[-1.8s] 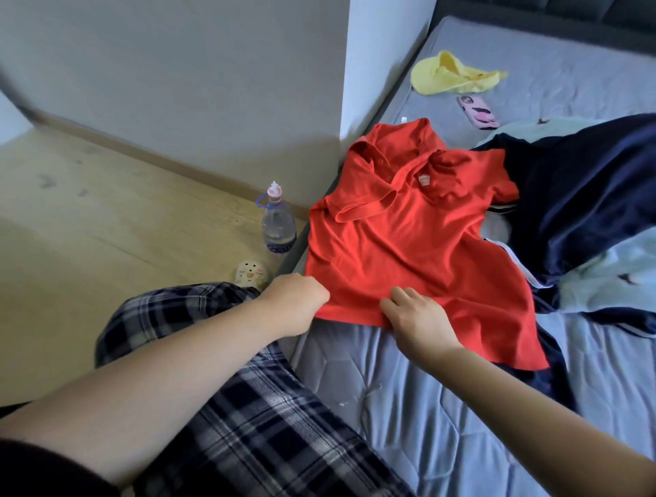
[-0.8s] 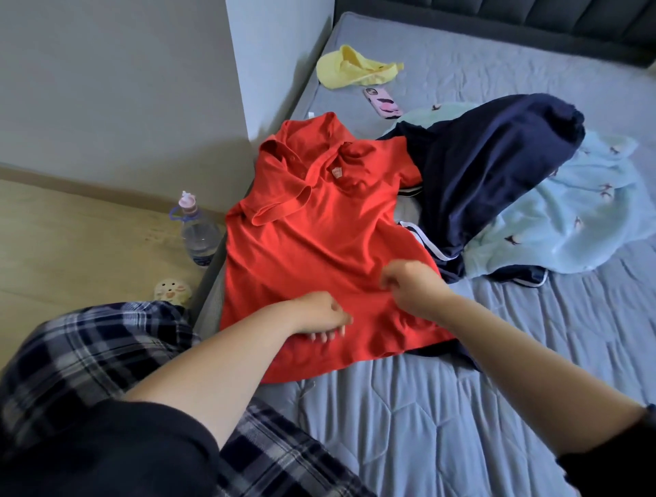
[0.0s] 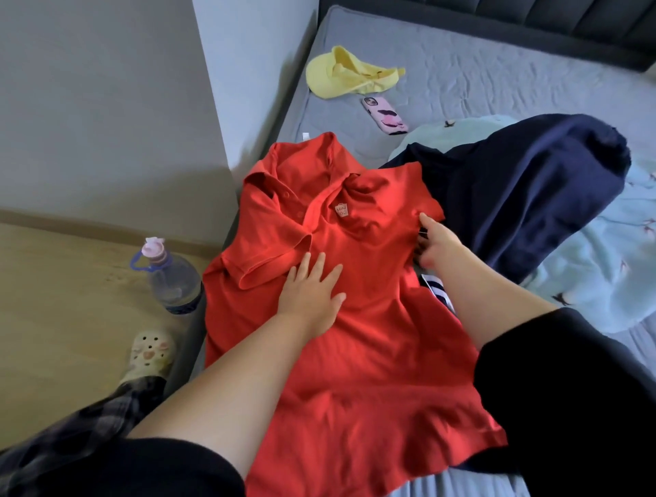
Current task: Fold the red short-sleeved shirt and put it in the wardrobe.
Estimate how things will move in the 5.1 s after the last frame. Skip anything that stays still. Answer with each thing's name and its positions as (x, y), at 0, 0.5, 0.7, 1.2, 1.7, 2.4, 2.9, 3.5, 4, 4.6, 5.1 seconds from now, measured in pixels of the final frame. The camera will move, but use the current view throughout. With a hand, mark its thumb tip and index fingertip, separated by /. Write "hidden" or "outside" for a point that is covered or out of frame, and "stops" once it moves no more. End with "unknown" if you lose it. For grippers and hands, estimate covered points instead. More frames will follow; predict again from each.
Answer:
red short-sleeved shirt: (343, 307) (346, 295) (347, 301) (347, 305) (344, 306) (350, 297) (359, 284) (319, 285) (323, 274) (329, 277) (329, 353)
left hand: (342, 289)/(338, 258) (349, 297)/(346, 259) (334, 303)/(338, 267) (327, 298)/(332, 268) (321, 253)/(307, 233) (334, 225)/(330, 217) (350, 185)/(353, 180) (227, 203)/(242, 194) (254, 173)/(255, 172) (257, 199)/(246, 185) (254, 288)/(254, 297)
right hand: (413, 213)/(412, 225) (437, 203)/(442, 202) (431, 229)/(432, 233) (442, 202)/(441, 209) (393, 248)/(400, 227) (416, 236)/(414, 249) (407, 236)/(406, 233) (380, 207)/(394, 184) (352, 168)/(362, 161) (372, 168)/(366, 165) (391, 263)/(387, 274)

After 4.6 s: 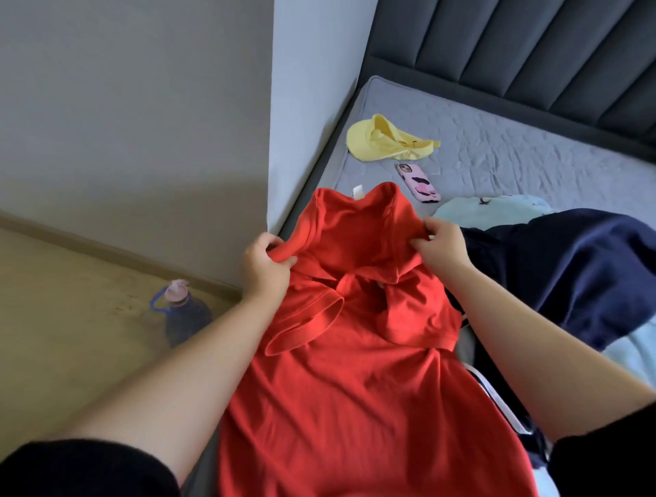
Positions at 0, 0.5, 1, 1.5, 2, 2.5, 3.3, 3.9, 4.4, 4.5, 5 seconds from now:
red short-sleeved shirt: (359, 354) (353, 445) (360, 452) (363, 454) (354, 451) (362, 458) (363, 457) (363, 445) (367, 443) (368, 443) (361, 364)
left hand: (294, 260)/(287, 246) (279, 357)/(279, 369) (320, 419)/(329, 368) (322, 371)/(314, 361) (304, 375)/(286, 362) (296, 357)/(294, 343) (327, 383)/(338, 372) (326, 333)/(338, 292) (299, 308)/(294, 284) (297, 316)/(290, 283) (267, 253)/(252, 249)
right hand: (414, 244)/(408, 240) (427, 347)/(422, 360) (404, 391)/(403, 376) (433, 358)/(437, 386) (425, 369)/(417, 369) (438, 368)/(442, 352) (403, 377)/(402, 350) (397, 337)/(399, 300) (391, 322)/(399, 307) (399, 338)/(397, 309) (449, 248)/(439, 238)

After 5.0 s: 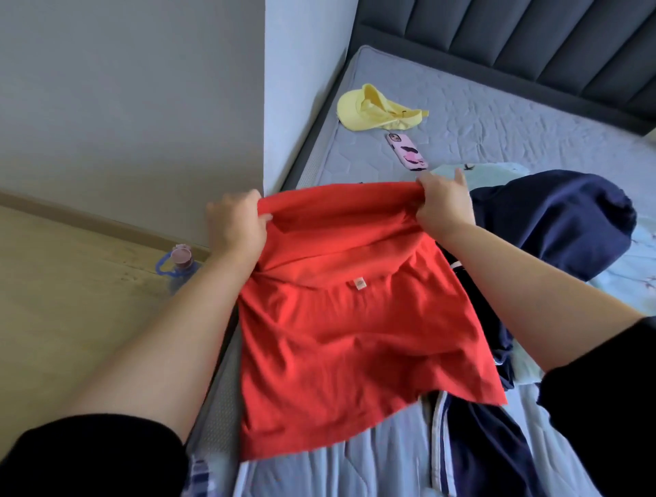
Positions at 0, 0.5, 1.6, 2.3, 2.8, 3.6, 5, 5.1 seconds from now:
red short-sleeved shirt: (354, 307) (358, 317) (365, 306) (349, 356) (346, 356) (345, 353) (344, 352) (346, 347)
left hand: (266, 212)/(252, 208) (299, 293)/(294, 288) (290, 318)/(306, 310) (306, 338)/(313, 300) (300, 364)/(300, 319) (228, 388)/(213, 386) (288, 388)/(319, 356) (277, 383)/(305, 356)
right hand: (431, 204)/(423, 194) (449, 249)/(443, 234) (444, 304)/(428, 290) (424, 284)/(437, 274) (468, 304)/(474, 281) (314, 365)/(321, 328) (392, 402)/(380, 356) (411, 379)/(395, 351)

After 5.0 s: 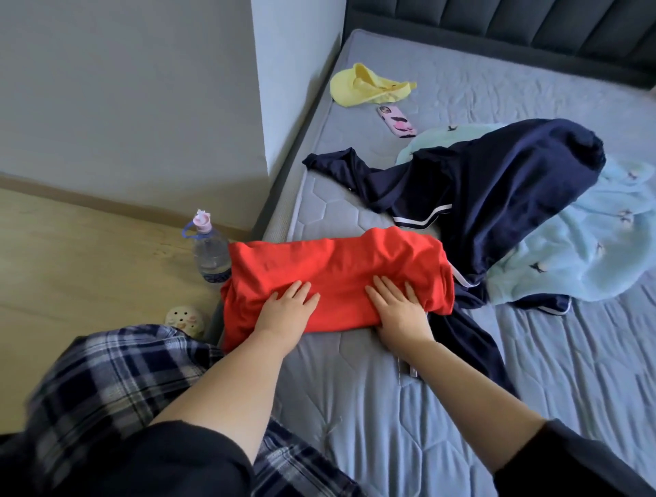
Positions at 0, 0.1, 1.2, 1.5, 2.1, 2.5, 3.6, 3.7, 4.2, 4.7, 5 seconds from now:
red short-sleeved shirt: (338, 282) (339, 278) (324, 268) (322, 266) (324, 266) (325, 268) (331, 268) (331, 267) (325, 261) (294, 249) (310, 238)
left hand: (292, 310)/(318, 287) (283, 305)/(306, 287) (298, 280)/(289, 258) (304, 273)/(296, 248) (306, 264)/(296, 242) (305, 263)/(296, 240) (254, 270)/(241, 277) (258, 271)/(243, 279) (252, 269)/(238, 264) (231, 233)/(225, 227) (291, 248)/(305, 237)
right hand: (380, 321)/(369, 286) (395, 300)/(382, 281) (374, 246)/(386, 233) (407, 220)/(408, 197) (419, 191)/(411, 198) (406, 199)/(407, 203) (308, 266)/(315, 243) (308, 263)/(314, 242) (323, 225)/(315, 245) (274, 240)/(256, 259) (354, 190)/(316, 213)

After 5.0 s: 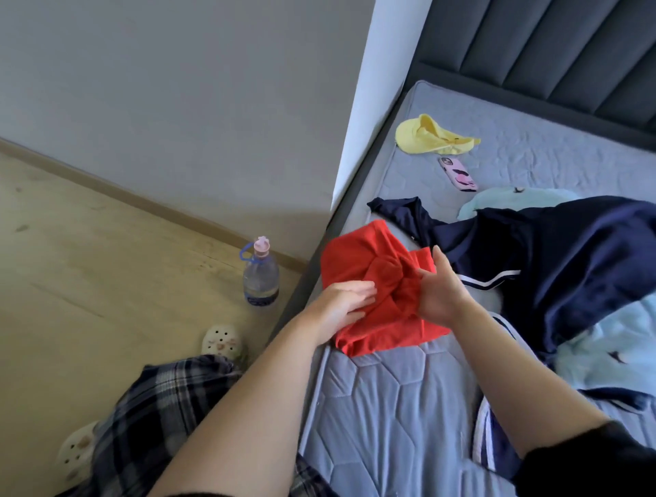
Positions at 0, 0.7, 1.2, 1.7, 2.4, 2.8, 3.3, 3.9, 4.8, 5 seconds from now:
red short-sleeved shirt: (381, 289) (383, 294) (385, 297) (384, 288) (396, 292) (372, 321) (367, 328) (364, 332) (374, 327) (373, 326)
left hand: (364, 298)/(376, 287) (376, 349)/(398, 326) (355, 314)/(371, 295) (350, 296)/(344, 268) (374, 302)/(367, 300) (352, 307)/(339, 276) (368, 349)/(363, 306) (365, 359)/(368, 316) (379, 327)/(378, 305) (362, 333)/(353, 300)
right hand: (432, 247)/(389, 265) (401, 249)/(402, 274) (427, 302)/(415, 296) (405, 270)/(409, 253) (421, 290)/(421, 293) (395, 319)/(400, 329) (406, 309)/(416, 324) (365, 266)/(373, 260) (410, 318)/(390, 332) (392, 334)/(382, 335)

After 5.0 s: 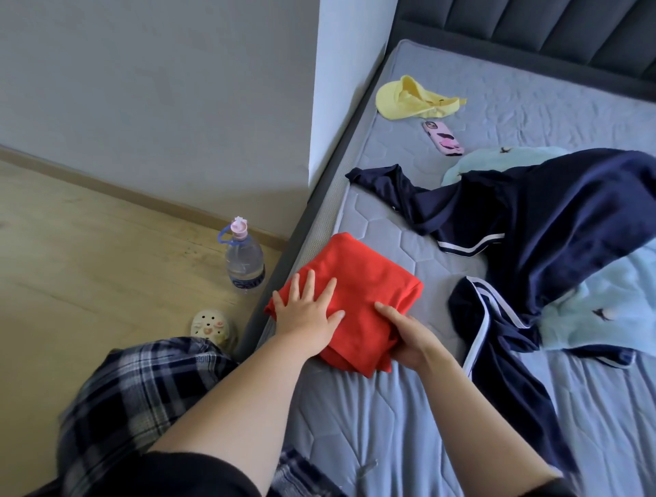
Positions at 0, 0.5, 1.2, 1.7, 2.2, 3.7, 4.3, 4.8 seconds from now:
red short-sleeved shirt: (352, 300) (345, 277) (5, 184) outside hidden hidden hidden hidden
left hand: (341, 308)/(331, 275) (314, 282)/(304, 258) outside outside unknown
right hand: (370, 307)/(362, 309) (355, 272)/(344, 272) outside outside unknown

